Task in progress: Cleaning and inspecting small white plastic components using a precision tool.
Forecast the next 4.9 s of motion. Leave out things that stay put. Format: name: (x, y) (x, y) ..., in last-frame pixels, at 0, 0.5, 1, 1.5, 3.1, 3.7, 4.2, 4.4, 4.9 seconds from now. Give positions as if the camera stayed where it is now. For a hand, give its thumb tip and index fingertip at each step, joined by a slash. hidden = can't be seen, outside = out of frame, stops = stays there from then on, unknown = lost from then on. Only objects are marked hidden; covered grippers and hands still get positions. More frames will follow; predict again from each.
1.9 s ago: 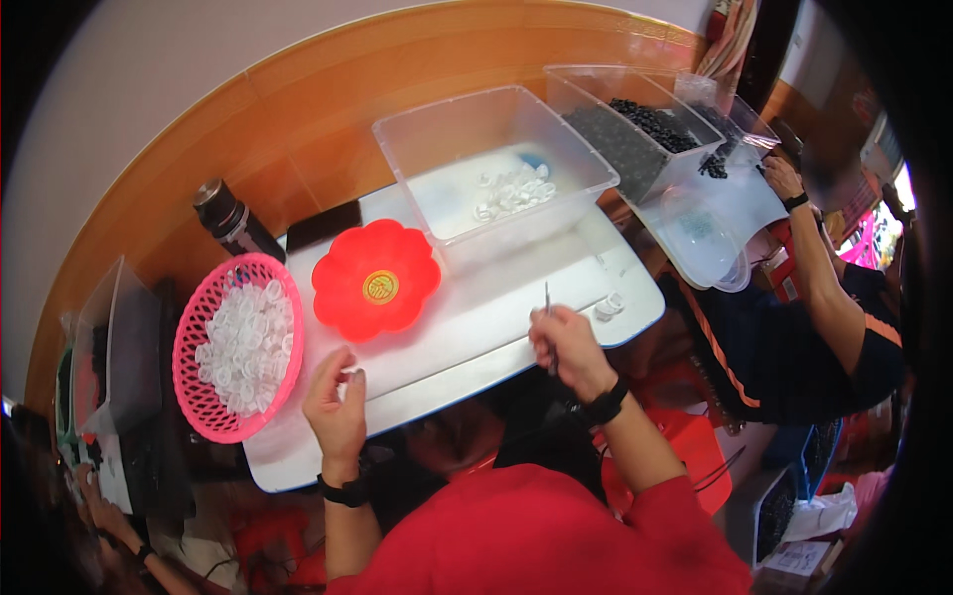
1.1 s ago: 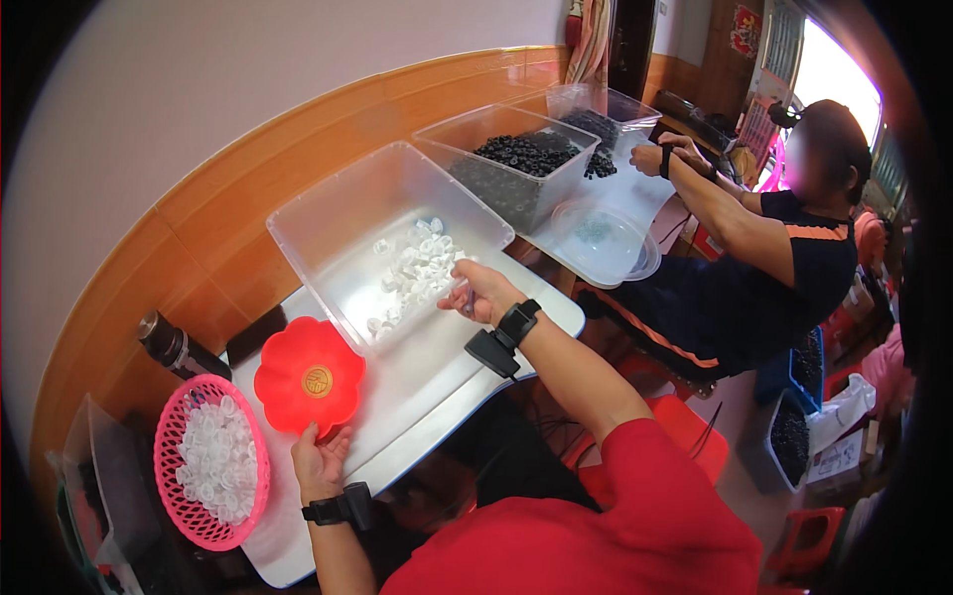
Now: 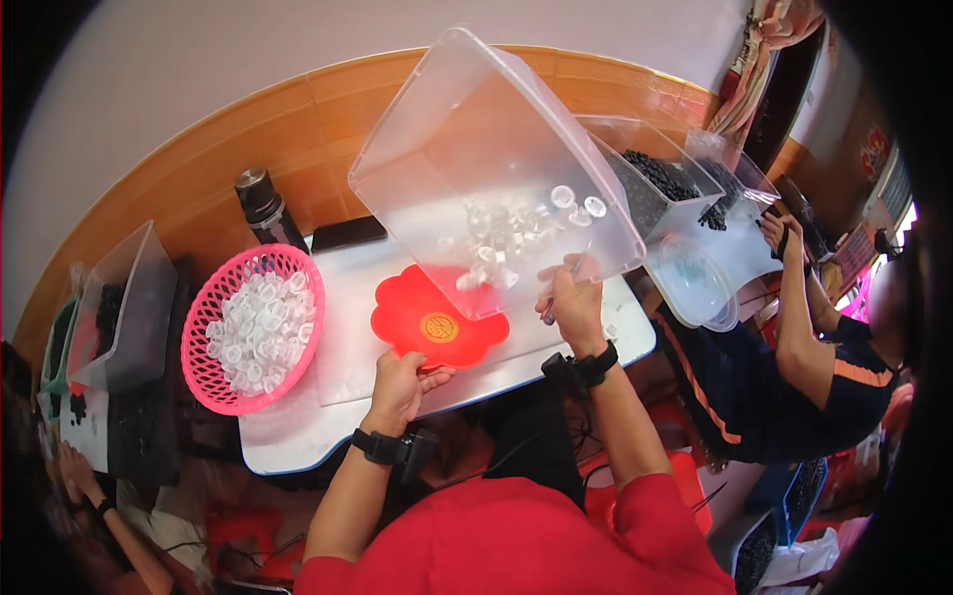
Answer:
clear plastic bin: (491, 176) (440, 181) (432, 167) (421, 150) (517, 192) (521, 203) stops
red flower-shaped bowl: (439, 318) (438, 322) (436, 324) (436, 322) (406, 344) (416, 318) stops
small pointed precision knife: (552, 308) hidden hidden hidden (556, 259) (525, 328) (507, 330) stops
pile of white plastic parts: (514, 238) (455, 281) (437, 308) (437, 315) (405, 339) (415, 314) stops
left hand: (422, 353)/(433, 342) (423, 358)/(433, 345) (419, 361)/(429, 345) (416, 363)/(425, 345) (380, 390)/(387, 374) (440, 425)/(445, 423) outside outside outside
right hand: (558, 271)/(560, 260) (530, 289)/(538, 271) (528, 276)/(521, 270) (530, 264)/(518, 256) (560, 238)/(554, 245) (522, 337)/(519, 334) (505, 348)/(512, 344) stops

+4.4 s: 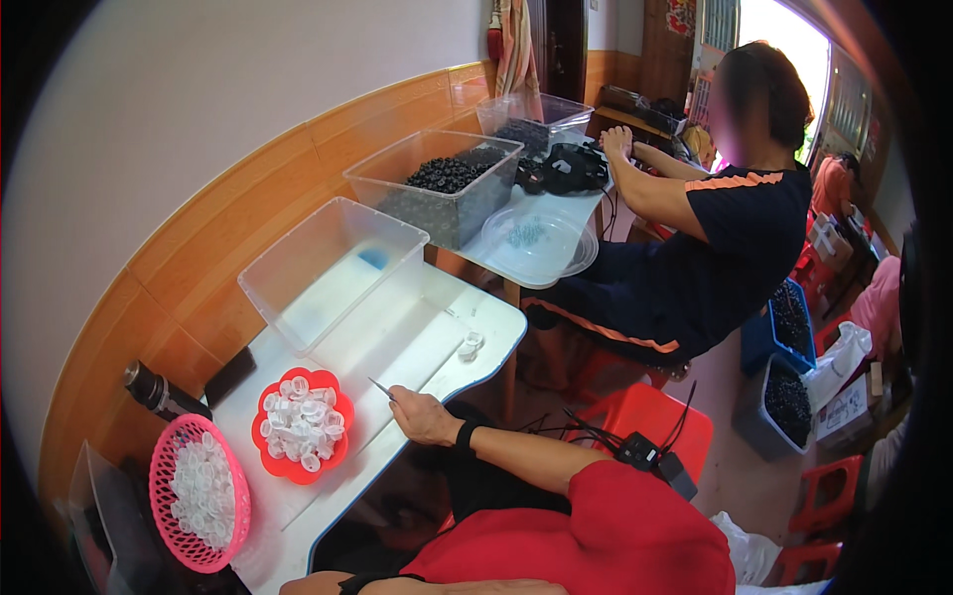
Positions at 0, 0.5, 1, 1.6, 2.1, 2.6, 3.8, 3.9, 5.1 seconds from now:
small pointed precision knife: (384, 390) (386, 390) (385, 391) (386, 389) (386, 391) (395, 384) (402, 386) (402, 385) (367, 473)
left hand: outside outside outside outside outside outside/(342, 588) (311, 455)/(306, 457) (311, 455)/(307, 457) (361, 502)/(354, 492)
right hand: (392, 406)/(396, 398) (393, 405)/(397, 398) (392, 407)/(395, 397) (393, 405)/(395, 395) (396, 406)/(397, 398) (402, 399)/(396, 388) (409, 399)/(406, 390) (408, 399)/(405, 390) (372, 492)/(370, 487)

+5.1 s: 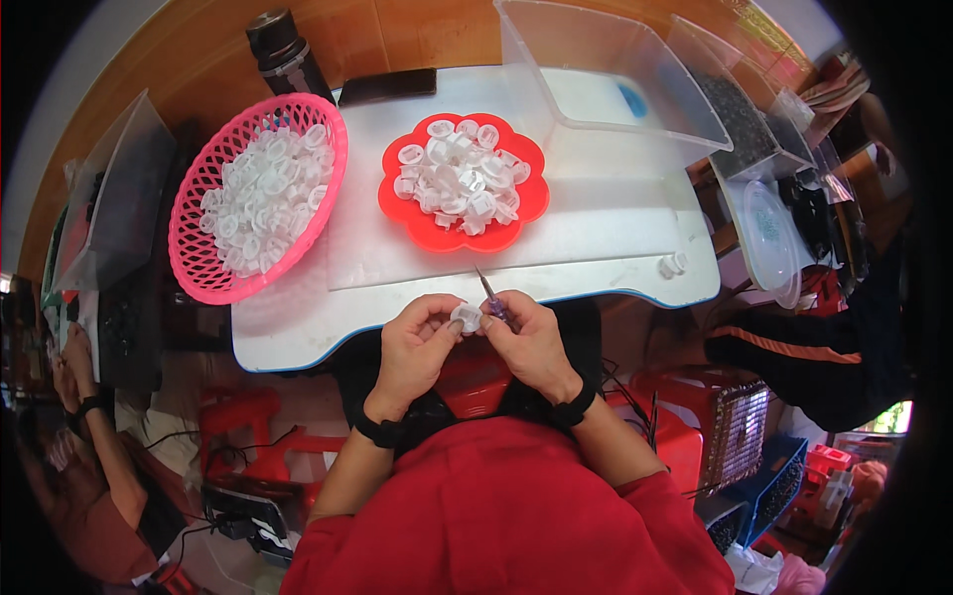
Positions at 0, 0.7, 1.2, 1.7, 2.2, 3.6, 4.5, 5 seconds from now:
small pointed precision knife: (491, 296) (489, 297) (483, 315) (472, 312) (470, 308) (475, 300) stops
small white plastic part: (466, 317) (472, 324) (450, 295) stops
left hand: (458, 323)/(459, 306) (463, 327)/(467, 302) (449, 309)/(446, 276) (451, 307)/(453, 275) (450, 304)/(455, 274) stops
right hand: (481, 321)/(479, 313) (486, 322)/(486, 313) (492, 336)/(488, 310) (486, 330)/(480, 299) (487, 327)/(476, 287) (500, 324)/(487, 295) stops

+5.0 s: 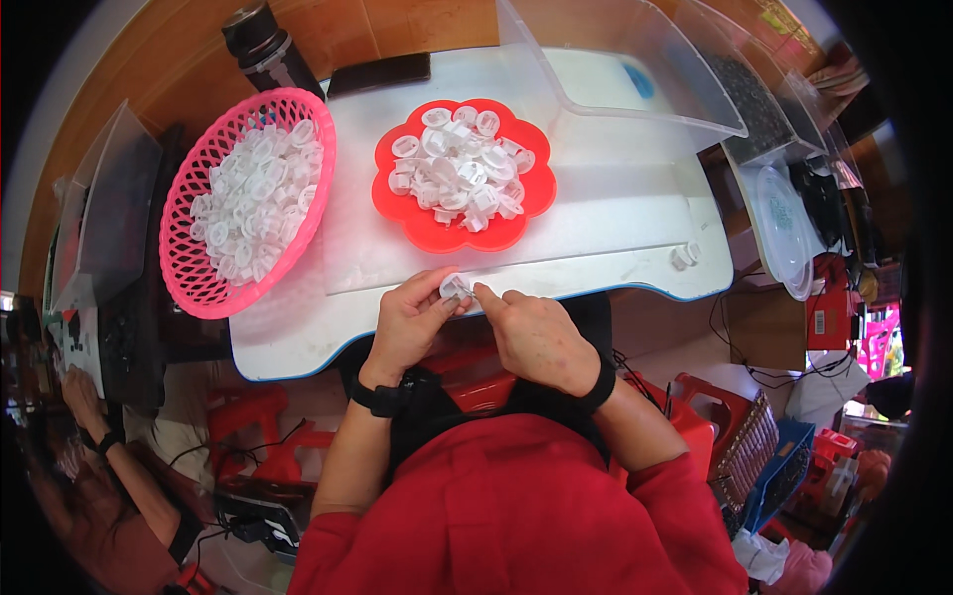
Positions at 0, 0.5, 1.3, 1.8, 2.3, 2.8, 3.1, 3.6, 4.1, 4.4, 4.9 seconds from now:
right hand: (504, 325)/(486, 289) (495, 321)/(481, 290) (484, 339)/(477, 295) (509, 329)/(489, 292) (509, 331)/(488, 294) (508, 331)/(496, 297) (503, 326)/(491, 294) (492, 320)/(483, 296) (494, 321)/(486, 295) (495, 320)/(488, 296) (505, 327)/(491, 294)

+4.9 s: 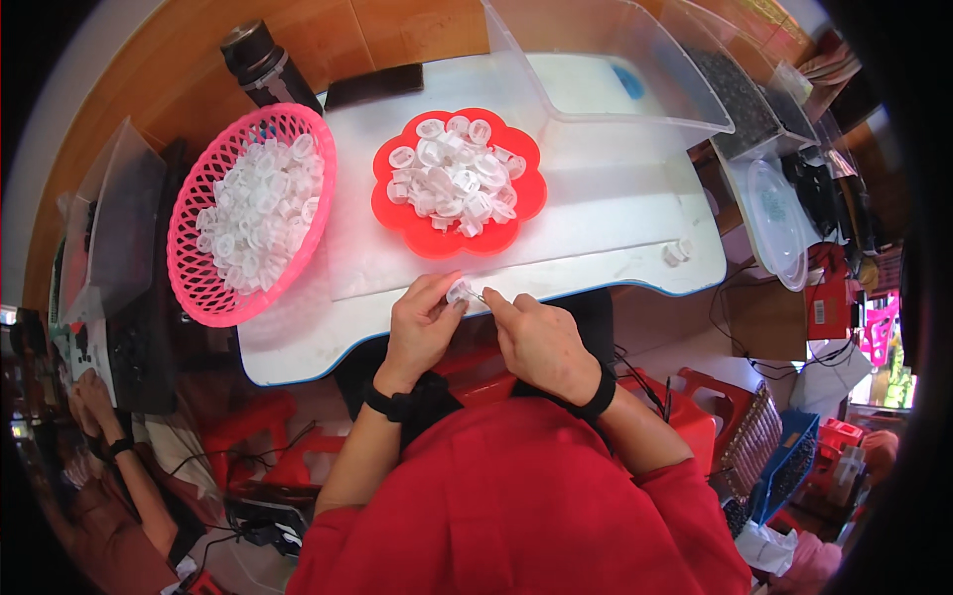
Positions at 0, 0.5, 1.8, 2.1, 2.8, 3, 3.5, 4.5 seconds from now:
small pointed precision knife: (478, 297) (475, 301) (484, 302) (475, 300) (535, 254) (533, 257) (536, 262) (472, 279)
left hand: (463, 303)/(460, 272) (466, 304)/(466, 273) (467, 304)/(465, 272) (468, 305)/(468, 273) (278, 226)/(244, 207) (333, 225)/(308, 199) (425, 230)/(435, 221) (450, 306)/(451, 278)
right hand: (506, 327)/(492, 295) (511, 329)/(488, 296) (519, 330)/(500, 297) (510, 328)/(489, 295) (545, 281)/(542, 253) (547, 282)/(543, 259) (544, 284)/(544, 262) (476, 301)/(468, 291)

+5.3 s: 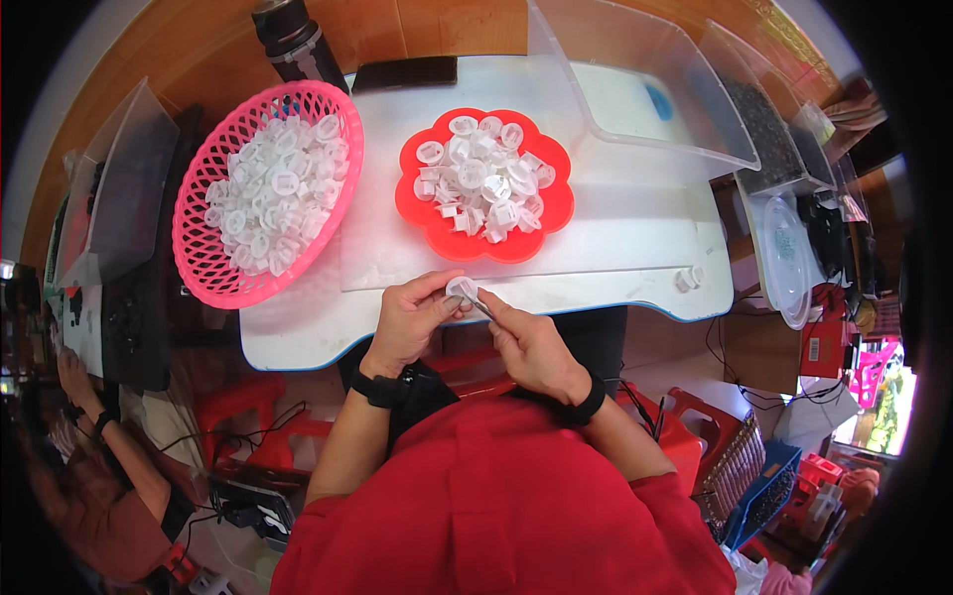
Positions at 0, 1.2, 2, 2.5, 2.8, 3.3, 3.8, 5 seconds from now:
right hand: (497, 329)/(481, 287) (507, 329)/(490, 292) (508, 330)/(490, 290) (510, 325)/(492, 292) (498, 328)/(484, 297) (477, 336)/(479, 295) (479, 351)/(483, 294) (513, 333)/(487, 294)

